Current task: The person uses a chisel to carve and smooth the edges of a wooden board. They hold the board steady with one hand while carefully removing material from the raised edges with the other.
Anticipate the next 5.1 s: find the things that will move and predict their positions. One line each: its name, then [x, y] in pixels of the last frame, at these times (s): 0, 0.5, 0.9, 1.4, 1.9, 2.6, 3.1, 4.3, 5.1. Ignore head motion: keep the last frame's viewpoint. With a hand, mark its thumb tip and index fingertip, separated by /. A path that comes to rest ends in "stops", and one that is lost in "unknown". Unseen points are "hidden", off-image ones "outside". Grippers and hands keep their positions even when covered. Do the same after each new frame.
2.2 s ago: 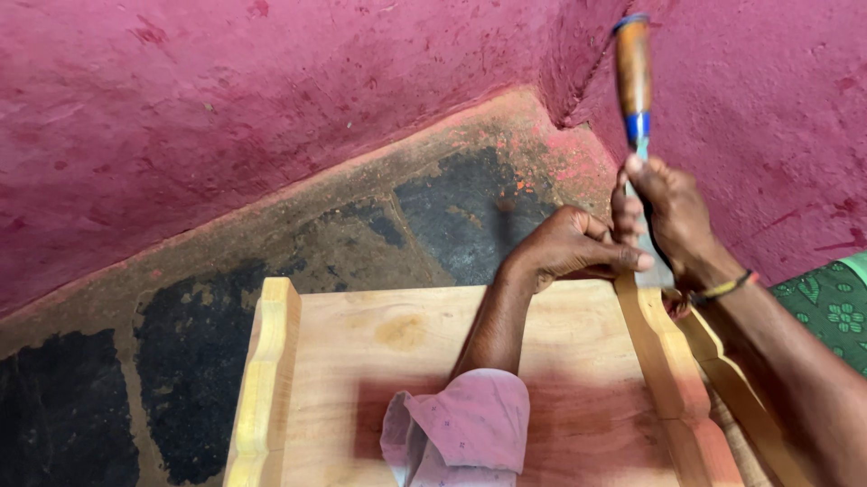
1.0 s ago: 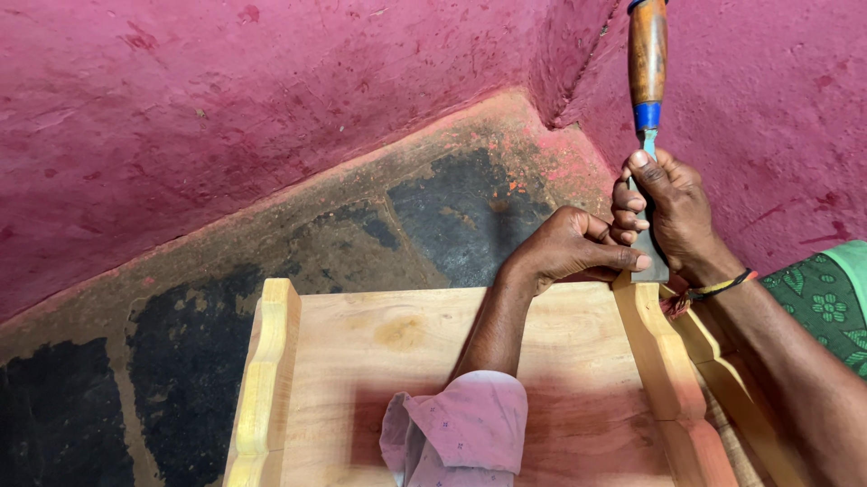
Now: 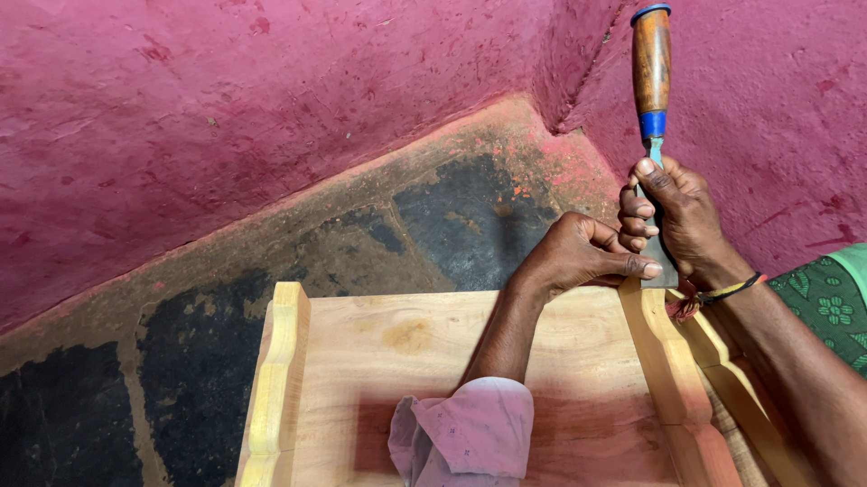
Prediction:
chisel with wooden handle and blue collar: [654, 146] [660, 147] [665, 148] [670, 145] [680, 141] [679, 141] [683, 136] [696, 139] [692, 136]
left hand: [645, 269]/[625, 271] [649, 269]/[628, 269] [643, 266]/[617, 267] [639, 262]/[624, 260] [635, 257]/[623, 257] [642, 259]/[637, 255] [640, 260]/[633, 254] [642, 252]/[639, 248] [639, 258]/[631, 255]
right hand: [645, 164]/[640, 184] [650, 163]/[645, 183] [656, 161]/[647, 181] [658, 159]/[647, 178] [671, 151]/[652, 171] [677, 150]/[658, 170] [679, 146]/[660, 168] [700, 144]/[674, 164] [686, 147]/[663, 169]

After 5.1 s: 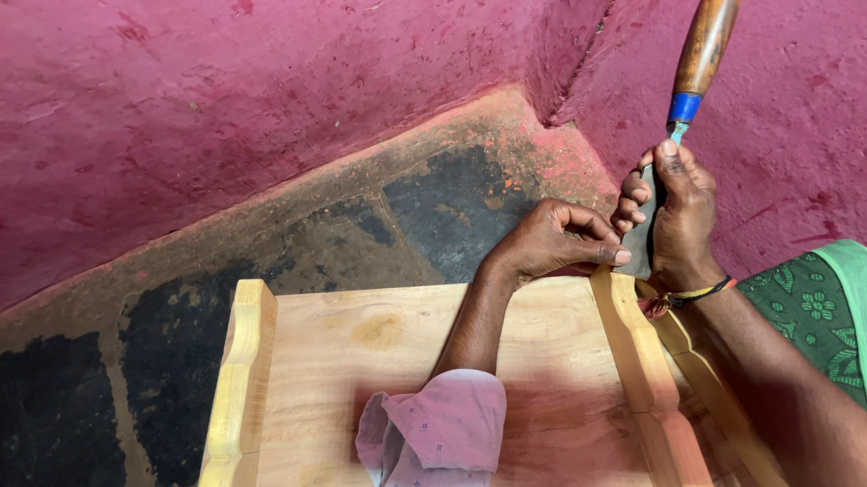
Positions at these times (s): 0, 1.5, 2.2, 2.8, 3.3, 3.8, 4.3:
chisel with wooden handle and blue collar: [676, 131] [665, 144] [675, 124] [672, 125] [665, 123] [664, 125] [641, 143]
left hand: [620, 254]/[612, 251] [606, 255]/[592, 251] [620, 256]/[611, 250] [618, 258]/[609, 252] [620, 253]/[610, 251] [617, 255]/[610, 251] [615, 261]/[604, 255]
right hand: [670, 142]/[647, 164] [660, 152]/[637, 172] [683, 133]/[648, 156] [680, 133]/[644, 160] [672, 135]/[643, 160] [669, 132]/[639, 159] [645, 147]/[622, 171]

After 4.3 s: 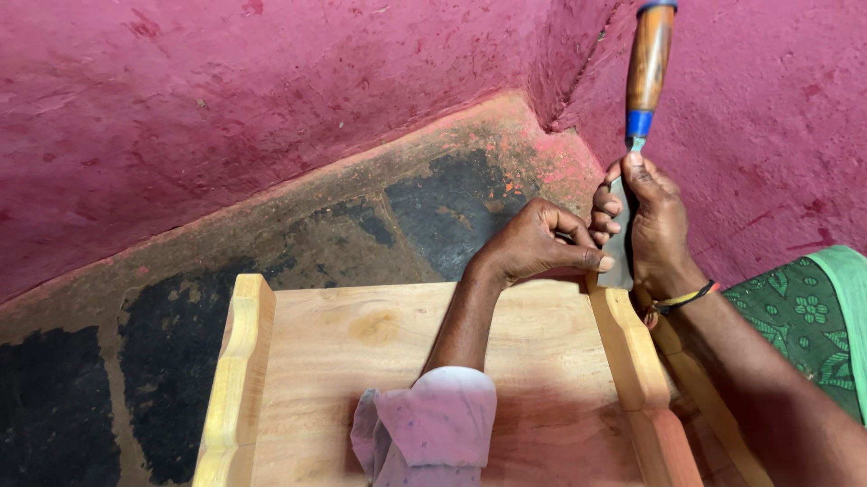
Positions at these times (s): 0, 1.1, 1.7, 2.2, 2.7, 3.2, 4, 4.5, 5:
chisel with wooden handle and blue collar: [635, 145] [644, 128] [641, 130] [646, 132] [644, 135] [646, 136] [657, 139] [792, 158] [794, 164]
left hand: [609, 260]/[599, 254] [614, 253]/[603, 253] [613, 256]/[602, 257] [613, 258]/[605, 258] [615, 259]/[605, 260] [609, 253]/[598, 252] [604, 260]/[596, 258] [679, 252]/[639, 241] [700, 250]/[707, 249]
right hand: [639, 149]/[617, 172] [640, 136]/[622, 164] [637, 141]/[619, 168] [637, 147]/[624, 173] [636, 148]/[623, 172] [644, 152]/[630, 173] [649, 149]/[630, 172] [792, 144]/[766, 144] [795, 142]/[790, 129]

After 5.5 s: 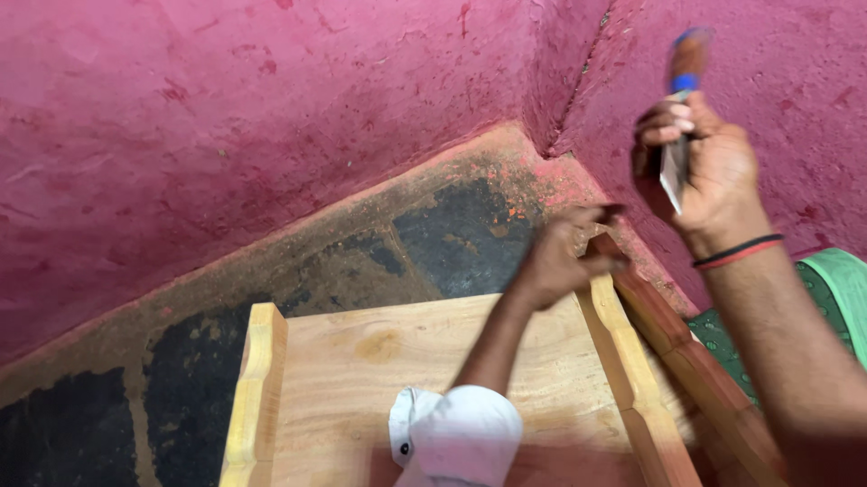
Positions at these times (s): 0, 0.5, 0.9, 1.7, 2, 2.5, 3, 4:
chisel with wooden handle and blue collar: [680, 108] [670, 151] [647, 153] [633, 166] [663, 157] [642, 161] [602, 180] [600, 177]
left hand: [623, 256]/[613, 218] [616, 239]/[612, 257] [616, 262]/[609, 254] [612, 275]/[608, 264] [616, 263]/[609, 269] [618, 271]/[615, 272] [614, 290]/[611, 265] [612, 294]/[605, 260]
right hand: [691, 93]/[684, 108] [676, 155]/[644, 175] [644, 159]/[622, 183] [628, 175]/[615, 196] [661, 164]/[637, 184] [633, 170]/[620, 193] [600, 194]/[595, 213] [595, 194]/[590, 214]

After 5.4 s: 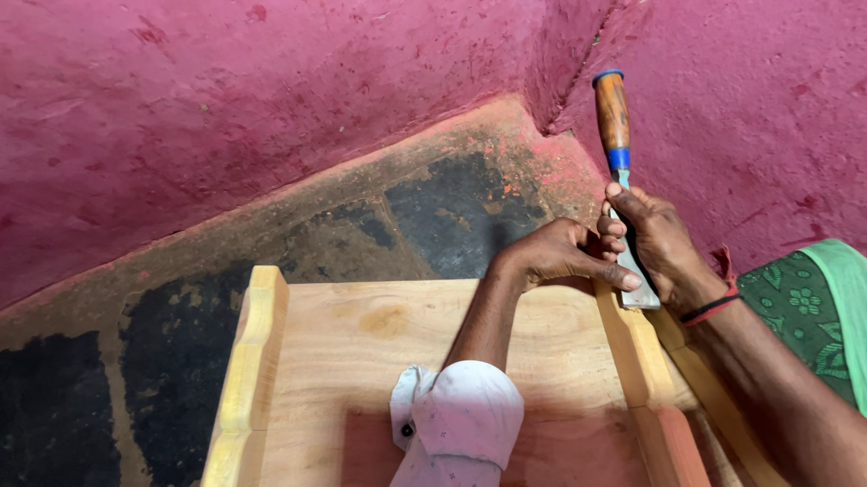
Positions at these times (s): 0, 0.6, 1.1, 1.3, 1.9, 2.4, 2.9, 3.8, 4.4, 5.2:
chisel with wooden handle and blue collar: [622, 180] [640, 152] [613, 179] [610, 183] [669, 147] [642, 160] [631, 175] [791, 130] [677, 143] [632, 190]
left hand: [623, 284]/[619, 264] [624, 273]/[615, 253] [620, 292]/[605, 244] [623, 296]/[604, 249] [629, 270]/[615, 265] [623, 290]/[611, 257] [622, 298]/[619, 250] [640, 317]/[638, 284] [633, 238]/[637, 251] [631, 304]/[615, 272]
right hand: [613, 186]/[610, 206] [631, 163]/[622, 188] [602, 188]/[598, 208] [598, 196]/[594, 215] [663, 151]/[639, 177] [626, 172]/[618, 196] [613, 189]/[609, 208] [811, 146]/[749, 135] [677, 159]/[661, 154] [620, 209]/[619, 214]

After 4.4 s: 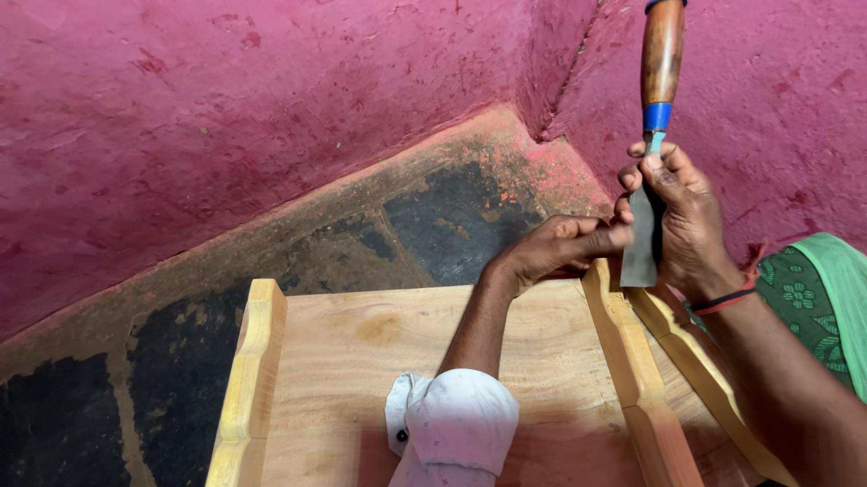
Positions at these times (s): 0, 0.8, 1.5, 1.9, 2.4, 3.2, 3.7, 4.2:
chisel with wooden handle and blue collar: [654, 139] [614, 187] [617, 178] [619, 190] [647, 170] [636, 175] [621, 183] [630, 184]
left hand: [617, 235]/[623, 247] [619, 300]/[604, 269] [618, 299]/[604, 259] [622, 292]/[605, 264] [622, 296]/[621, 260] [627, 283]/[616, 274] [618, 302]/[604, 266] [623, 284]/[615, 268]
right hand: [654, 156]/[640, 151] [604, 206]/[604, 212] [605, 195]/[606, 201] [611, 199]/[610, 207] [628, 186]/[629, 192] [626, 185]/[622, 193] [608, 203]/[609, 208] [622, 191]/[617, 199]

